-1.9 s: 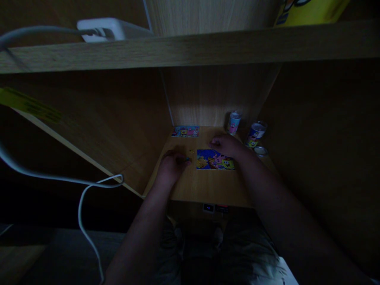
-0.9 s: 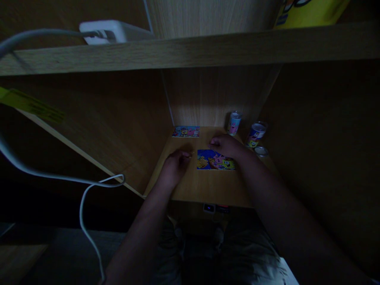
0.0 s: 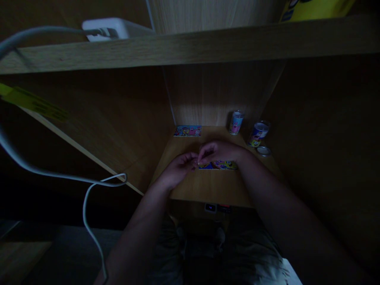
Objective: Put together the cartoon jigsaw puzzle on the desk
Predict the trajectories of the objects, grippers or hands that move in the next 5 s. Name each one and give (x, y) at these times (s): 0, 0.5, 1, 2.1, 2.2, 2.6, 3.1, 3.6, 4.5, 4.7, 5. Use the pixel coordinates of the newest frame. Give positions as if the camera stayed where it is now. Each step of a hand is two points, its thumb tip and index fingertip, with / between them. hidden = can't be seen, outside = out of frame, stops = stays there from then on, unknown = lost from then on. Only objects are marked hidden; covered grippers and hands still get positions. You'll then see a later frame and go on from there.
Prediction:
small yellow and blue puzzle piece: (197, 161) (197, 155) (202, 155) stops
left hand: (200, 160)/(202, 162) (196, 157)/(195, 150) (196, 165)/(205, 166) (202, 166)/(209, 161) (204, 167)/(210, 161) (205, 168)/(210, 163) (203, 166)/(207, 162) (200, 166)/(206, 163) (184, 160)/(184, 154) (186, 161)/(190, 150) (190, 162)/(196, 156)
right hand: (202, 165)/(200, 162) (201, 157)/(199, 157) (206, 155)/(202, 156) (207, 149)/(205, 150) (208, 149)/(205, 151) (208, 154)/(207, 154) (207, 153)/(207, 153) (206, 159)/(205, 158) (206, 149)/(206, 151) stops

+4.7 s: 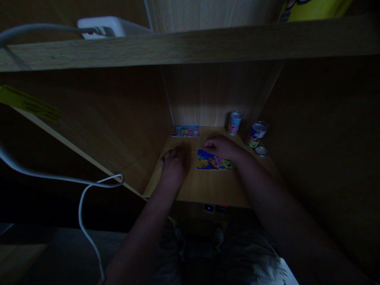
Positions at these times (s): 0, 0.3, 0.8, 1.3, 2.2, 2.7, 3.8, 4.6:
small yellow puzzle piece: hidden hidden hidden (193, 156) (195, 158) (194, 159) (196, 158) (202, 161)
left hand: (184, 162)/(188, 150) (189, 162)/(195, 156) (192, 160)/(191, 160) (189, 158)/(186, 156) (194, 161)/(189, 157) (192, 161)/(191, 160) (193, 161)/(195, 161) (195, 165)/(202, 169)
right hand: (205, 150)/(204, 151) (204, 150)/(204, 151) (204, 150)/(204, 151) (204, 150)/(204, 152) (204, 151)/(204, 152) (204, 151)/(204, 153) (200, 154)/(199, 155) (203, 160)/(206, 163)

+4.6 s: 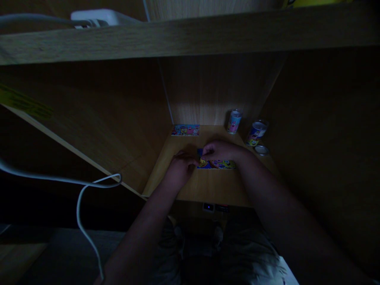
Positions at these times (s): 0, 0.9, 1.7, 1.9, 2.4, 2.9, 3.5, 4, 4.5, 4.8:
left hand: (194, 165)/(201, 168) (194, 165)/(202, 168) (194, 165)/(202, 168) (193, 164)/(201, 167) (192, 164)/(200, 165) (181, 157)/(183, 156) (184, 159)/(184, 159) (191, 159)/(192, 156) (195, 160)/(196, 154) (194, 159)/(195, 155)
right hand: (202, 160)/(206, 162) (201, 161)/(206, 162) (201, 164)/(206, 162) (201, 165)/(205, 162) (200, 165)/(203, 162) (201, 149)/(203, 150) (200, 167)/(203, 163) (198, 156)/(199, 155) (197, 160)/(197, 158) (197, 162)/(199, 159)

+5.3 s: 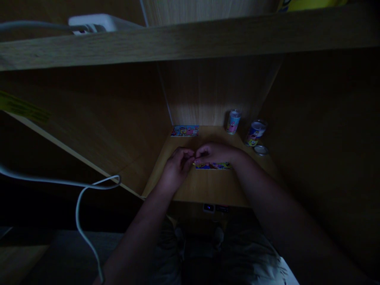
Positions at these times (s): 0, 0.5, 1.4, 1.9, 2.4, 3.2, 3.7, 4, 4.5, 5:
dark blue cartoon jigsaw puzzle: (214, 164) (214, 164) (214, 164) (214, 164) (214, 164) (212, 159) (203, 155) stops
small yellow puzzle piece: (195, 161) (197, 158) (203, 162) (203, 163) (203, 163) hidden hidden hidden hidden hidden
left hand: (192, 159)/(193, 155) (194, 159)/(196, 160) (204, 171)/(208, 174) (203, 171)/(207, 174) (204, 171)/(206, 175) (205, 171)/(210, 166) (196, 163)/(199, 163) (186, 148)/(189, 149) (183, 142)/(183, 143) unknown
right hand: (194, 165)/(198, 165) (200, 160)/(199, 157) (205, 165)/(204, 163) (204, 166)/(205, 164) (203, 158)/(205, 159) (204, 144)/(211, 149) (207, 144)/(212, 149) (213, 146)/(212, 145) (219, 145)/(217, 147) (215, 152)/(215, 148)

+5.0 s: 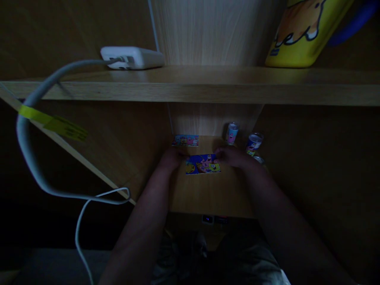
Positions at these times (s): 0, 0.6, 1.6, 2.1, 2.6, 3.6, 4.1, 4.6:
dark blue cartoon jigsaw puzzle: (202, 164) (203, 164) (216, 155) (216, 154) (216, 154) (202, 149) (188, 142) hidden
light blue cartoon jigsaw puzzle: (186, 140) (186, 140) (183, 145) (183, 150) (187, 169) (199, 178) (200, 177) (203, 168)
right hand: (215, 162)/(215, 158) (215, 162)/(215, 156) (219, 154)/(222, 156) (218, 153)/(222, 154) (219, 153)/(222, 153) (208, 157)/(206, 156) (207, 169)/(207, 167) (213, 162)/(212, 160)

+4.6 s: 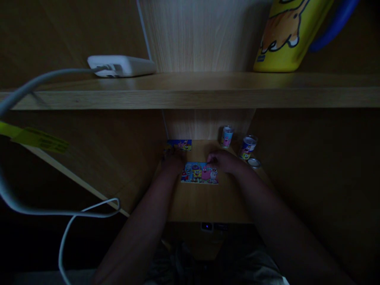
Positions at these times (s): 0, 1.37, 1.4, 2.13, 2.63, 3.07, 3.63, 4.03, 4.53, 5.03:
right hand: (209, 166)/(209, 165) (212, 165)/(216, 161) (211, 166)/(216, 161) (211, 171)/(214, 160) (214, 163)/(216, 161) (214, 161)/(212, 158) (213, 160)/(212, 160) (213, 160)/(212, 161) (216, 156)/(215, 156) (213, 160)/(212, 160)

